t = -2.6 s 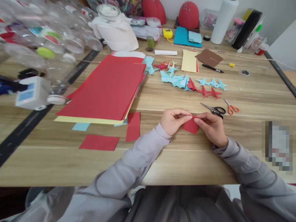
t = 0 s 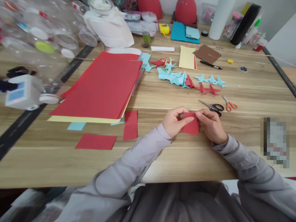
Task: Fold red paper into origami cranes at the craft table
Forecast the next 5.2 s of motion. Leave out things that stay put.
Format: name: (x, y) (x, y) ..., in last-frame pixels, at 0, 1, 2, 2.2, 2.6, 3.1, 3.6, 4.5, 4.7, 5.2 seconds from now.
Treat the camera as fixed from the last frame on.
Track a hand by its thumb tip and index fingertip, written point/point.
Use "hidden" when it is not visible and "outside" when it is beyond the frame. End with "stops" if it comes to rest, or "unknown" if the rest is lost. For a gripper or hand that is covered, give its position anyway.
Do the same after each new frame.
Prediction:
red origami paper: (191, 123) (191, 121) (191, 118) (192, 119) (193, 111) (189, 117) (189, 120) (187, 124) stops
left hand: (198, 118)/(188, 119) (194, 118)/(194, 119) (190, 112)/(188, 111) (194, 117)/(190, 110) (184, 100)/(183, 105) (190, 106)/(190, 114) (188, 113)/(190, 115) stops
right hand: (194, 116)/(193, 118) (192, 120)/(192, 121) (191, 120)/(193, 116) (190, 118)/(193, 123) (199, 109)/(193, 110) (190, 124)/(187, 112) (195, 115)/(190, 112) (193, 117)/(189, 112) (191, 119)/(188, 111) (193, 121)/(187, 117)

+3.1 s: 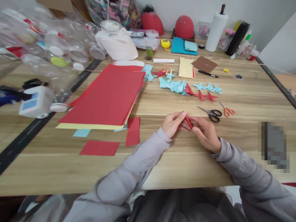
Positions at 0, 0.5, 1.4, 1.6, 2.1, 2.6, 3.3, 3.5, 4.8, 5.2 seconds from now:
red origami paper: (189, 122) (188, 125) (187, 129) (187, 130) stops
left hand: (189, 112)/(189, 119) (187, 119)/(189, 120) (186, 119)/(188, 120) (186, 119)/(187, 120) (186, 118)/(187, 119) (187, 118)/(187, 118) (192, 120)/(189, 120) (192, 121)/(189, 121) (191, 120)/(190, 121) (193, 122)/(190, 123)
right hand: (189, 129)/(186, 118) (194, 121)/(190, 118) (192, 123)/(188, 118) (190, 125)/(188, 117) (192, 126)/(186, 123) (191, 126)/(187, 124) (191, 124)/(188, 122) (189, 123)/(187, 127) (189, 124)/(188, 126) (188, 125)/(189, 130)

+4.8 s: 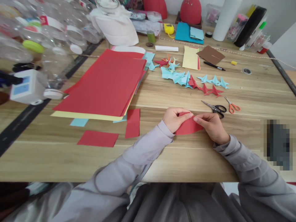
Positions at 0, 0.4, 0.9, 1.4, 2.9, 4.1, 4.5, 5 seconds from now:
red origami paper: (188, 126) (188, 127) (189, 127) (188, 128) (187, 125) (187, 126) (188, 122) (191, 131)
left hand: (195, 115)/(193, 115) (197, 117)/(193, 118) (197, 113)/(192, 117) (196, 114)/(193, 118) (195, 114)/(190, 115) (194, 119)/(193, 117) (193, 116)/(190, 109) (197, 127)/(194, 114)
right hand: (193, 118)/(191, 121) (191, 119)/(192, 125) (192, 119)/(192, 123) (191, 120)/(194, 126) (193, 117)/(196, 125) (191, 120)/(196, 126) (195, 116)/(195, 123) (192, 118)/(194, 125)

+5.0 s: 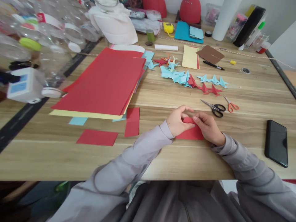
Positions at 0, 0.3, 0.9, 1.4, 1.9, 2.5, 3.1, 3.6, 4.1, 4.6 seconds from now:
red origami paper: (190, 130) (191, 125) (193, 125) (193, 125) (193, 125) (193, 127) (193, 128) (194, 129) (196, 124) (191, 120)
left hand: (196, 126)/(194, 113) (196, 122)/(191, 113) (192, 115)/(195, 112) (196, 118)/(192, 115) (194, 121)/(192, 119) (197, 121)/(194, 122) (195, 120)/(194, 122) (196, 122)/(193, 124) (190, 122)/(182, 125) (192, 114)/(189, 116)
right hand: (191, 117)/(193, 124) (195, 113)/(197, 121) (192, 116)/(195, 117) (193, 115)/(193, 116) (193, 115)/(193, 118) (193, 115)/(194, 119) (192, 116)/(194, 119) (194, 115)/(197, 119) (198, 111)/(201, 116) (195, 116)/(194, 114)

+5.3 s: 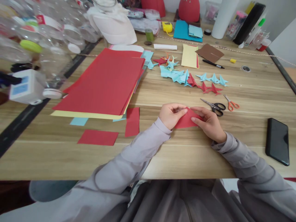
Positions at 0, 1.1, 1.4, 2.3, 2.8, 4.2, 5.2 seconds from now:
red origami paper: (188, 119) (190, 124) stops
left hand: (189, 110)/(188, 109) (191, 112)/(191, 114) (192, 111)/(192, 114) (192, 113)/(192, 115) (192, 111)/(192, 115) (193, 111)/(192, 116) (197, 113)/(190, 114)
right hand: (191, 119)/(189, 109) (192, 114)/(192, 119) (193, 113)/(191, 121) (189, 117)/(190, 121) (189, 118)/(192, 120) (189, 118)/(192, 120) (189, 118)/(193, 123)

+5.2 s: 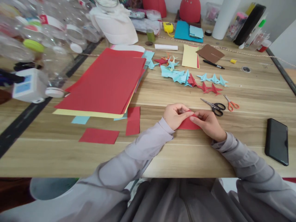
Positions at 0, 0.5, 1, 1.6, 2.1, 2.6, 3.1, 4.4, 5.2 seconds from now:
red origami paper: (189, 123) (190, 125) (194, 117) (194, 117) (194, 119) (195, 116) (194, 118) (187, 126) (189, 128)
left hand: (196, 113)/(190, 114) (198, 113)/(193, 116) (197, 116)/(193, 111) (195, 115)/(192, 112) (195, 117)/(188, 112) (193, 115)/(188, 109) (193, 110)/(184, 110) (195, 113)/(190, 112) (195, 118)/(191, 113)
right hand: (189, 118)/(193, 123) (188, 121)/(191, 126) (194, 113)/(194, 118) (192, 114)/(194, 116) (192, 115)/(193, 117) (195, 113)/(196, 114) (193, 115)/(195, 117) (190, 118)/(192, 126) (190, 120)/(191, 123)

